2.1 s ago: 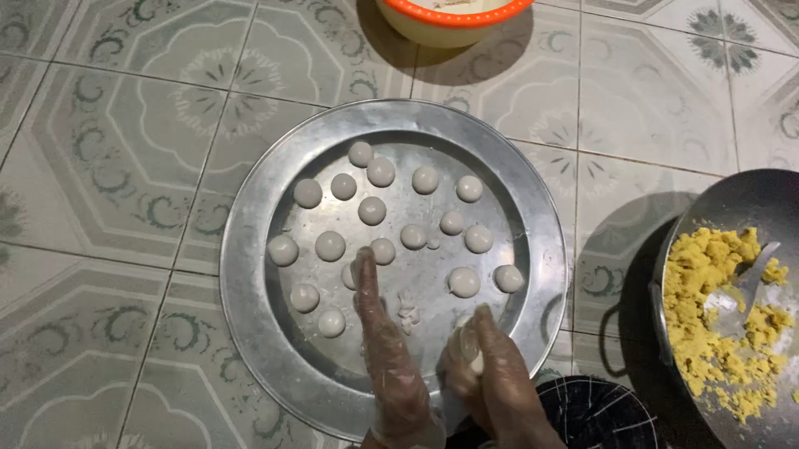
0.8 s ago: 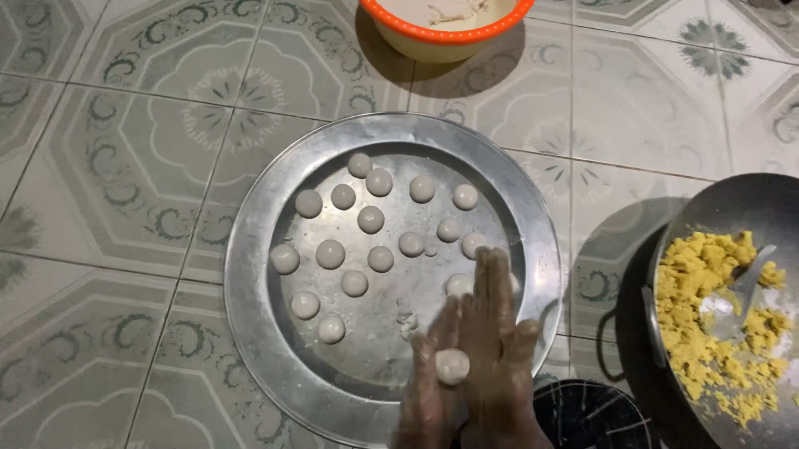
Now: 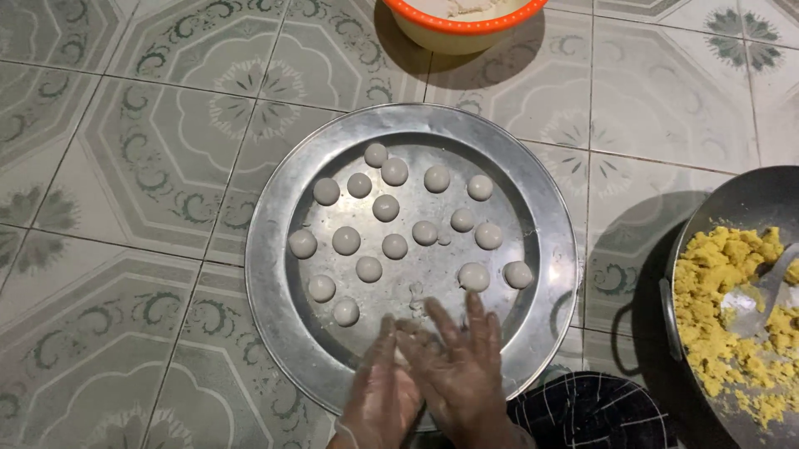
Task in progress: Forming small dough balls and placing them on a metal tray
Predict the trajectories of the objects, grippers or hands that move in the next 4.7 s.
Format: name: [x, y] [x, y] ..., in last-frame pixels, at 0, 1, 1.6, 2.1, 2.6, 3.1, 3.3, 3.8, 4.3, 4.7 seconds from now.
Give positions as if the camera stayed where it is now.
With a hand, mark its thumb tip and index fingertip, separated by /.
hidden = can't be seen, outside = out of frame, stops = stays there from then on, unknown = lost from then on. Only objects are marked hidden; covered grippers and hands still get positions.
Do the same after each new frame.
white dough ball: [402, 355] [280, 332] stops
white dough ball: [346, 312] [349, 299] [430, 325] [442, 335] [440, 337] [459, 333] [425, 323] [425, 330] [466, 345] [655, 381]
left hand: [376, 313]/[410, 322] [354, 304]/[356, 290] [439, 341]/[434, 312] [436, 329]/[437, 319] [448, 334]/[446, 327] [452, 343]/[449, 318] [420, 314]/[423, 309] [417, 320]/[418, 313] [455, 336]/[457, 315] [623, 372]/[626, 359]
right hand: [414, 365]/[409, 331] [439, 339]/[429, 316] [442, 339]/[438, 321] [437, 349]/[438, 328] [448, 338]/[449, 333] [469, 343]/[477, 302] [612, 341]/[618, 317] [666, 352]/[670, 332] [652, 351]/[651, 325] [650, 337]/[642, 324]

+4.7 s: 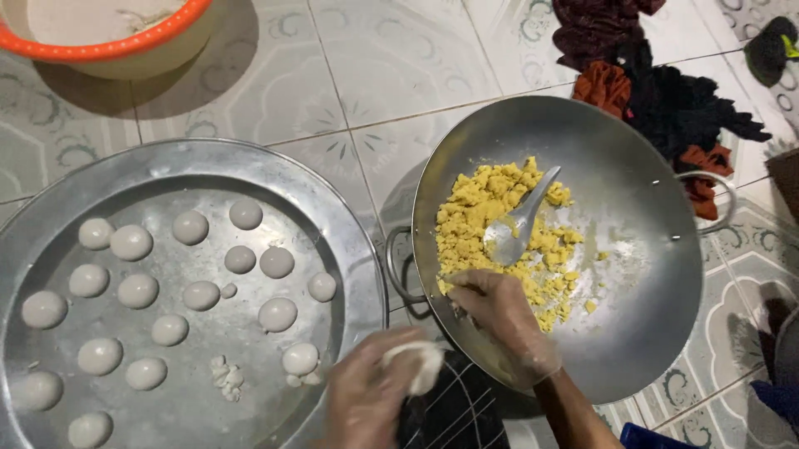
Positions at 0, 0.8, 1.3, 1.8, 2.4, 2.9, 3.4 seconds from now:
white dough ball: [418, 365] [468, 297] [402, 315] [248, 412] [206, 413] [231, 420] [224, 414]
left hand: [413, 356]/[420, 335] [457, 294]/[459, 277] [413, 317]/[405, 294] [220, 418]/[242, 379] [189, 421]/[203, 389] [196, 404]/[232, 364] [170, 409]/[228, 368]
right hand: [448, 292]/[442, 281] [482, 311]/[480, 293] [415, 331]/[416, 334] [543, 282]/[550, 251] [212, 419]/[212, 388] [233, 416]/[227, 390] [249, 414]/[239, 379]

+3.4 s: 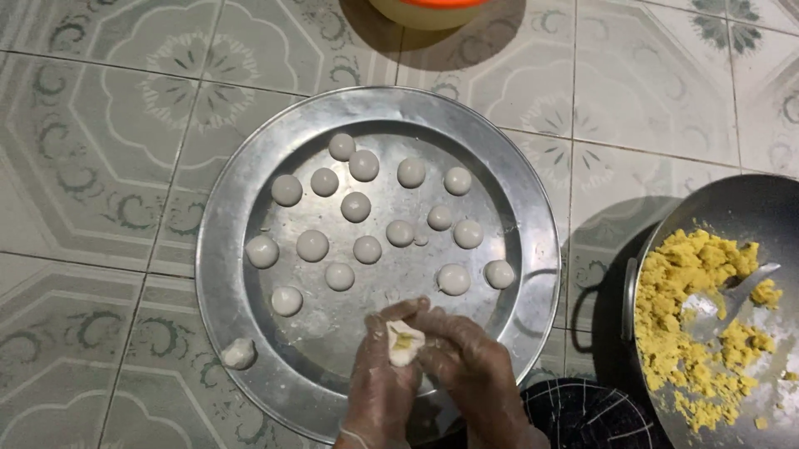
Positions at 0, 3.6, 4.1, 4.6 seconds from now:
white dough ball: [403, 343] hidden [438, 378] [400, 341]
left hand: [372, 318]/[414, 306] [394, 331]/[401, 325] [399, 323]/[377, 278] [366, 313]/[403, 311]
right hand: [421, 353]/[419, 320] [413, 338]/[415, 361] [443, 322]/[429, 372] [452, 347]/[431, 297]

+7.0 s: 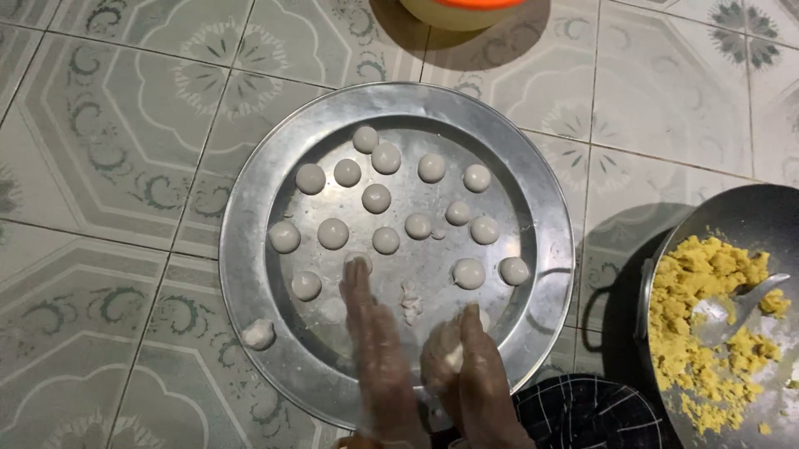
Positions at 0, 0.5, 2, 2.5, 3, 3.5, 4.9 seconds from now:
white dough ball: [453, 358] hidden [351, 351] [363, 350] [378, 348] hidden hidden
white dough ball: [306, 286] [306, 286] [300, 278] [329, 284] [332, 285] [334, 285] [405, 335]
left hand: [382, 313]/[363, 264] [405, 326]/[377, 275] [311, 280]/[301, 254] [406, 323]/[390, 288] [343, 282]/[322, 238] [317, 266]/[320, 254] [396, 324]/[401, 312]
right hand: [471, 299]/[443, 358] [428, 351]/[406, 310] [351, 365]/[337, 344] [401, 348]/[395, 301] [373, 366]/[361, 334] [339, 391]/[339, 390] [410, 350]/[412, 309]

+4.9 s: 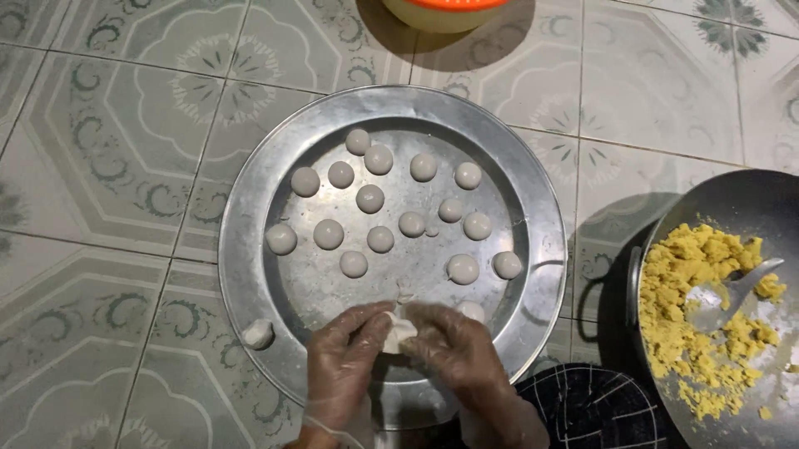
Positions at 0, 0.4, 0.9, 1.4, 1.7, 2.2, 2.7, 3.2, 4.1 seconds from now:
white dough ball: [397, 332] [376, 335] [376, 331] [393, 328] [404, 337] [423, 347] [638, 342] [678, 342] [589, 332]
left hand: [388, 321]/[393, 310] [369, 324]/[375, 312] [379, 325]/[378, 308] [402, 336]/[391, 300] [409, 340]/[405, 313] [427, 358]/[423, 319] [626, 330]/[637, 317] [664, 335]/[664, 316] [580, 326]/[582, 308]
right hand: [402, 346]/[405, 307] [503, 348]/[505, 307] [650, 321]/[659, 302] [686, 360]/[684, 348] [653, 379]/[654, 358] [635, 363]/[634, 348] [682, 375]/[684, 347] [699, 374]/[714, 343] [587, 351]/[590, 330]

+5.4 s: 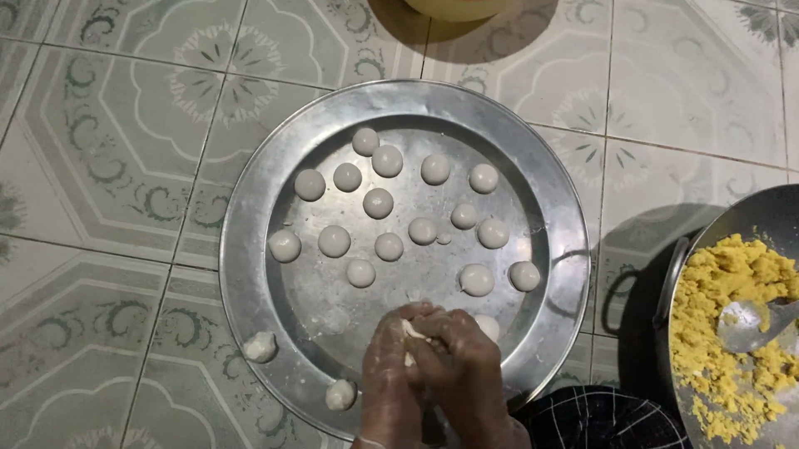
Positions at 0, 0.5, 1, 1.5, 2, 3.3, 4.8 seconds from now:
white dough ball: [411, 339] [403, 344] [406, 335] [403, 355] hidden [416, 370] [435, 349]
left hand: [392, 324]/[423, 309] [388, 319]/[415, 324] [404, 334]/[427, 319] [372, 326]/[421, 321] [397, 356]/[434, 363] [401, 331]/[416, 329] [419, 333]/[442, 311]
right hand: [414, 343]/[414, 328] [405, 348]/[404, 330] [421, 352]/[417, 337] [411, 370]/[410, 312] [398, 355]/[420, 391] [422, 390]/[410, 361] [453, 355]/[456, 348]

